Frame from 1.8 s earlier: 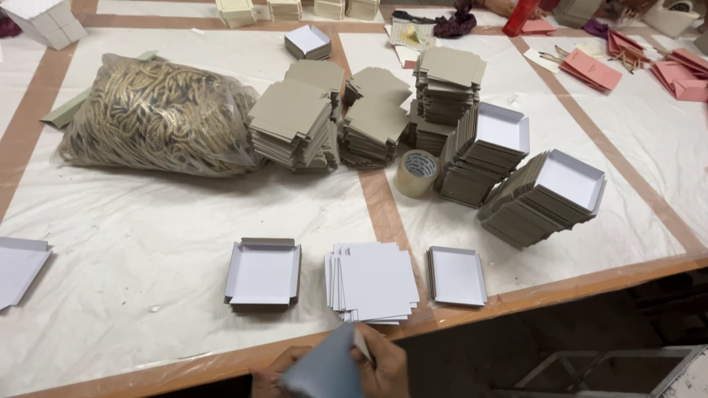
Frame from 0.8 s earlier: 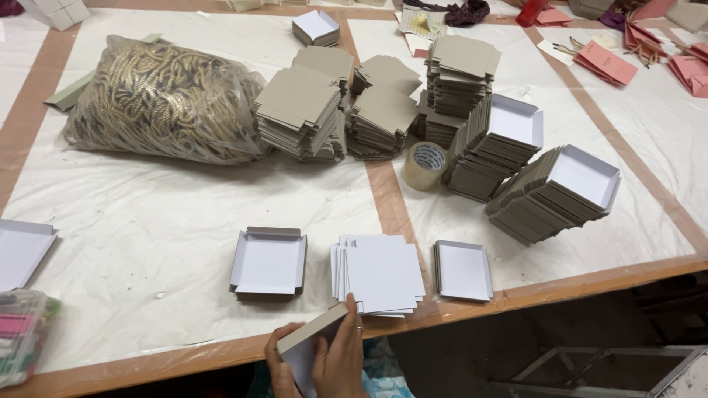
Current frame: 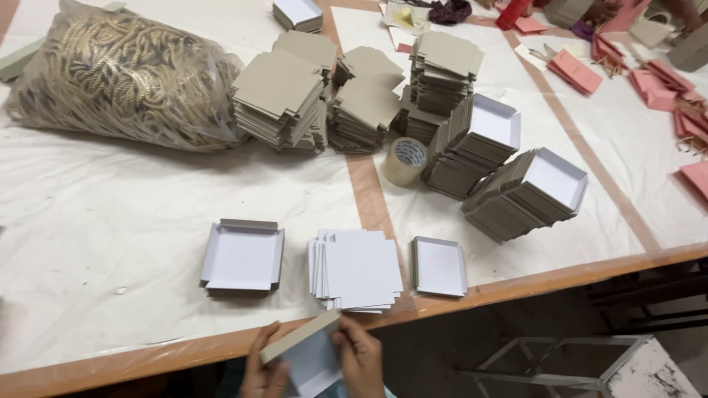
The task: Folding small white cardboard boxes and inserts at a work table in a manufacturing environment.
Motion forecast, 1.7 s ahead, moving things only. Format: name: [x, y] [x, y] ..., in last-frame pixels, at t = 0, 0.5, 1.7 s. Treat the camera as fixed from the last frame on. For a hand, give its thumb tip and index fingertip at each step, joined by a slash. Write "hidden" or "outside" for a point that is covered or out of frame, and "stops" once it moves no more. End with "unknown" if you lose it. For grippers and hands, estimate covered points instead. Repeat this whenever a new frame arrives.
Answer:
grey and white cardboard box tray: [306, 356] [309, 338] [257, 232]
left hand: [283, 361]/[274, 334] [292, 359]/[280, 329] [358, 344]/[330, 301]
right hand: [332, 338]/[329, 324] [326, 347]/[341, 317] [371, 291]/[402, 271]

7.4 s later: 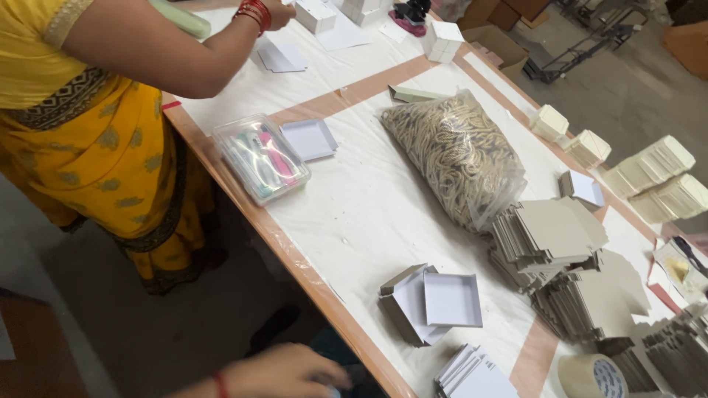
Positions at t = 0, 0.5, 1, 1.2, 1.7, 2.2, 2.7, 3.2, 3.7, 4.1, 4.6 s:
grey and white cardboard box tray: [452, 300] [452, 300] [452, 300] [452, 300] [452, 300] [452, 300] [452, 300] [452, 300] [452, 300] [442, 291] [412, 298]
grey and white cardboard box tray: hidden hidden hidden outside outside outside [397, 382] outside outside outside outside
left hand: [322, 390]/[338, 385] [286, 46]/[293, 41] [333, 378]/[350, 341] outside [385, 386]/[389, 379] [366, 365]/[373, 365] [362, 363]/[367, 342] [370, 392]/[379, 365] [420, 326]/[431, 320] [453, 274]/[465, 256] [416, 272]/[429, 260]

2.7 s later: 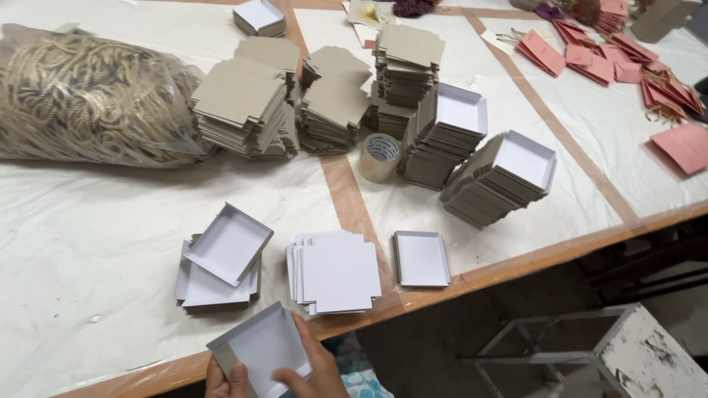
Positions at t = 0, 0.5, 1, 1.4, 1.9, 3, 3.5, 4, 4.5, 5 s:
grey and white cardboard box tray: [230, 243] [230, 243] [230, 243] [239, 234] [228, 266] hidden hidden hidden hidden hidden
grey and white cardboard box tray: [261, 352] [284, 364] [320, 304] [375, 286] [350, 297] [217, 261] [211, 266] stops
grey and white cardboard box tray: [341, 273] [341, 273] [341, 273] [341, 273] [341, 273] [341, 273] [341, 273] [329, 279] [297, 347] [320, 347]
left hand: [240, 362]/[233, 339] [265, 371]/[256, 342] [215, 311]/[224, 290] [220, 220]/[212, 195] [194, 254]/[194, 230] [199, 278]/[172, 245] [335, 327]/[304, 285] [320, 327]/[273, 282] [287, 349]/[282, 332] [280, 366]/[283, 329]
right hand: [284, 360]/[295, 317] [306, 343]/[315, 329] [332, 303]/[344, 278] [397, 280]/[382, 262] [370, 288]/[364, 271] [306, 291]/[315, 268] [357, 289]/[384, 265] [356, 296]/[363, 273] [320, 337]/[327, 307] [334, 341]/[342, 322]

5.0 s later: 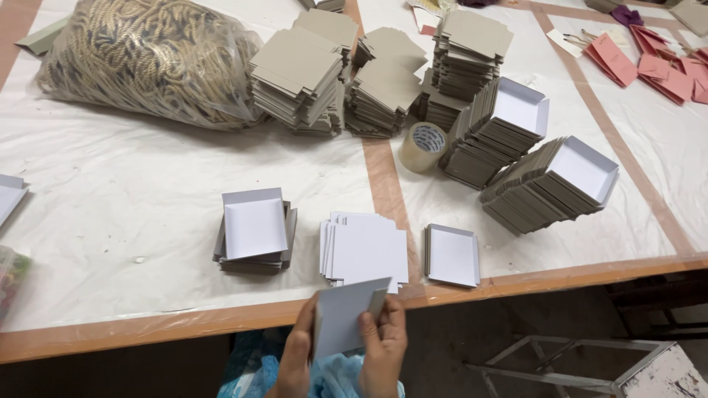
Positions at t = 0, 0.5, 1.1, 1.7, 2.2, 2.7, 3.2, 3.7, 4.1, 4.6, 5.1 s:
grey and white cardboard box tray: [350, 317] [326, 322] [316, 324] [295, 330] [283, 342] [310, 332] [240, 181] stops
left hand: [311, 328]/[316, 294] [274, 316]/[294, 295] [293, 306]/[302, 289] [256, 319]/[277, 308] [262, 334]/[268, 319] [294, 342]/[284, 314] [273, 248]/[231, 208] [379, 317]/[348, 272] [380, 321]/[349, 273] [376, 324]/[350, 273] [373, 323]/[350, 273]
right hand: [363, 313]/[372, 297] [360, 311]/[361, 295] [319, 310]/[342, 277] [300, 321]/[336, 286] [313, 325]/[312, 298] [320, 346]/[333, 310] [377, 278]/[400, 256] [387, 272]/[415, 254] [389, 271]/[416, 257] [403, 265]/[417, 253] [394, 265]/[416, 251]

